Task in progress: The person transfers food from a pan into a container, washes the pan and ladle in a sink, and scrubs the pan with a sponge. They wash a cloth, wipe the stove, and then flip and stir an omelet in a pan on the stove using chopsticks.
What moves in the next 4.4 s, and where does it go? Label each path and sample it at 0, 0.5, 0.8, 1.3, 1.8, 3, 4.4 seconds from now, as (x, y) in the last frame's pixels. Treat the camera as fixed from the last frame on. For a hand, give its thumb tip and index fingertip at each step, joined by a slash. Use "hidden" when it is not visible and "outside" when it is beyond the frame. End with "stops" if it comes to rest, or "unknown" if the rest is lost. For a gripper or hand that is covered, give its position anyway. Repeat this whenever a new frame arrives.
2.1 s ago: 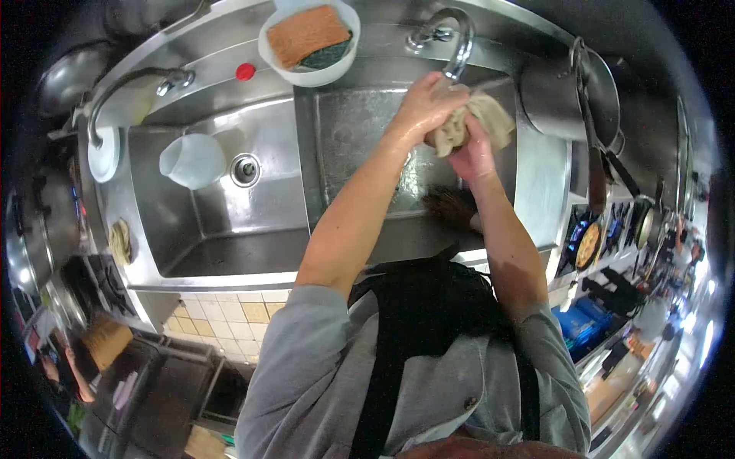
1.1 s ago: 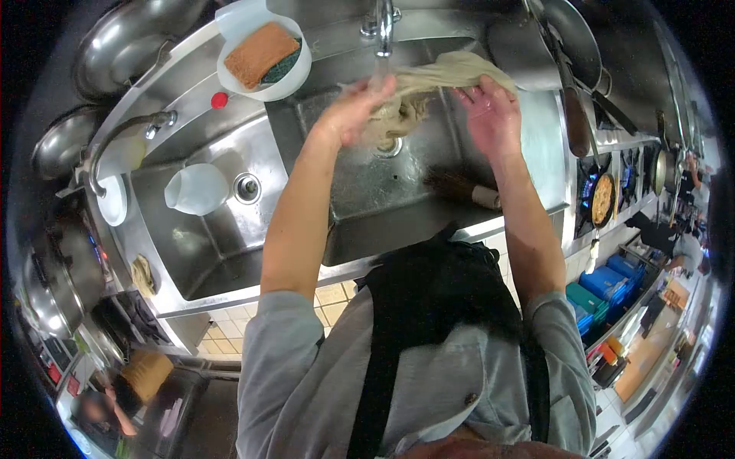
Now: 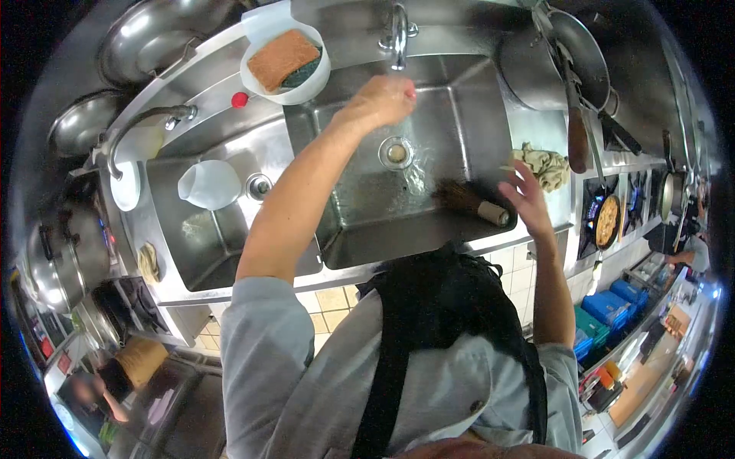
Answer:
beige cloth: (542, 168) (542, 168) (542, 168) (542, 168) (542, 168) (542, 168) (382, 124)
beige cloth: (379, 141) (373, 126) (377, 98) (438, 131) (395, 176) (419, 162) (559, 127)
left hand: (412, 104)/(408, 98) (328, 118)/(330, 114) (351, 82)/(373, 80) (421, 100)/(416, 97) (372, 142)/(427, 123) (431, 138)/(431, 144) (354, 114)/(360, 114)
right hand: (504, 184)/(515, 162) (387, 116)/(374, 98) (369, 112)/(360, 84) (445, 110)/(413, 112) (418, 160)/(394, 166) (432, 187)/(437, 189) (391, 129)/(390, 105)

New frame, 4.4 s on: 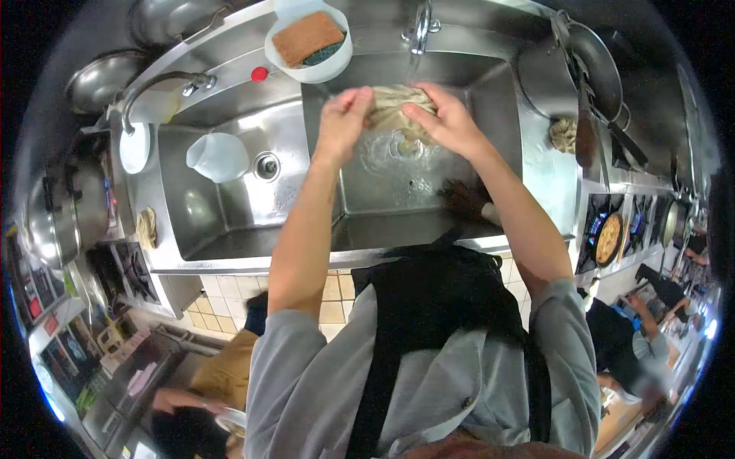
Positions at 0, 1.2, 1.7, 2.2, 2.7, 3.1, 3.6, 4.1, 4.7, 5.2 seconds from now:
beige cloth: (396, 110) (429, 94) (397, 92) (441, 116) (477, 150) (497, 151) (480, 138) (426, 142) (437, 163) (504, 192)
chrome faucet handle: (410, 37) (410, 37) (410, 37) (410, 37) (425, 28) (442, 30) stops
left hand: (371, 94)/(376, 96) (429, 62)/(432, 62) (425, 80)/(427, 80) (432, 48)/(426, 54) (438, 19)/(446, 28) (482, 110)/(495, 120) (493, 155)/(502, 150) (453, 128)/(454, 139) (441, 146)/(454, 151) (527, 203)/(522, 186)
right hand: (406, 112)/(407, 90) (449, 113)/(429, 115) (442, 73)/(430, 69) (469, 104)/(443, 102) (505, 152)/(475, 145) (514, 159)/(495, 147) (479, 172)/(475, 169) (427, 165)/(430, 155) (453, 183)/(461, 172) (500, 219)/(526, 200)

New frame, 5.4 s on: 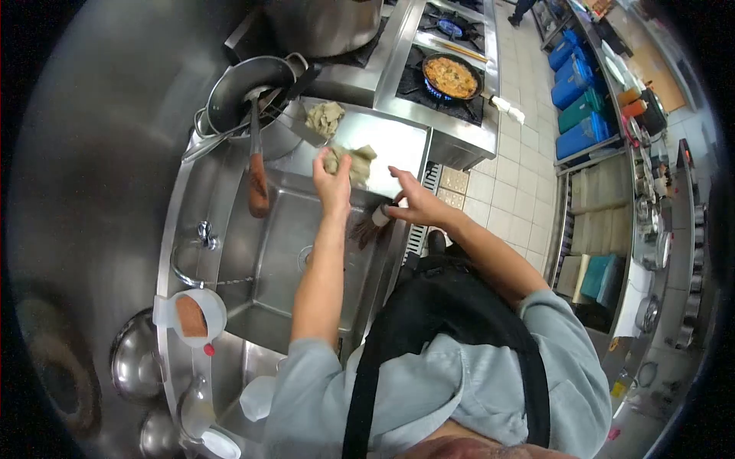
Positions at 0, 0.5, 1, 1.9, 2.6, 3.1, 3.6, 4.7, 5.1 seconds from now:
beige cloth: (350, 163) (337, 123) (408, 201) (389, 152) stops
beige cloth: (325, 117) (341, 118) (411, 201) (391, 144) hidden hidden hidden hidden hidden
left hand: (351, 160)/(328, 151) (356, 138)/(342, 116) (418, 212)/(418, 198) (405, 170)/(395, 145) (508, 225)/(503, 229) (570, 195)/(553, 197) (590, 123)/(577, 129) (697, 167)/(694, 127) (706, 238)/(714, 211)
right hand: (393, 212)/(392, 171) (501, 232)/(508, 219) (504, 216)/(502, 209) (514, 269)/(516, 264) (544, 264)/(543, 260) (547, 271)/(545, 269) (584, 207)/(580, 211) (588, 169)/(585, 167) (570, 164)/(566, 163)

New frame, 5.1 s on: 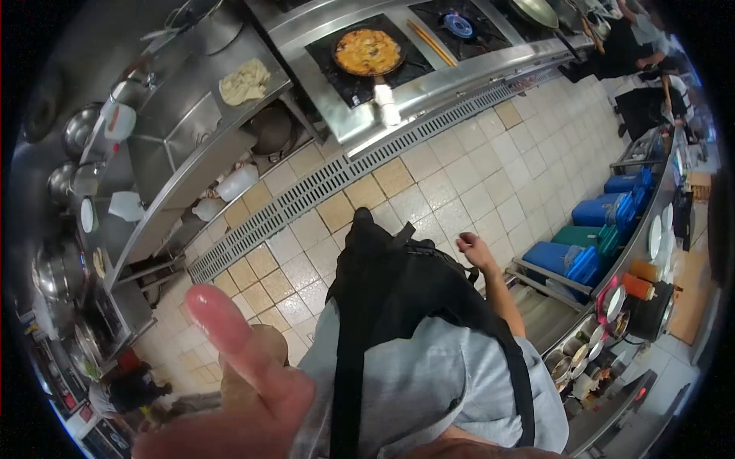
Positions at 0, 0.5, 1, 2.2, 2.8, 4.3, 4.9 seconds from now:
right hand: (460, 240)/(461, 237) (444, 229)/(447, 224) (427, 154)/(424, 158) (431, 124)/(433, 126) (380, 104)/(380, 110) (379, 97)/(379, 101) (386, 85)/(388, 89)

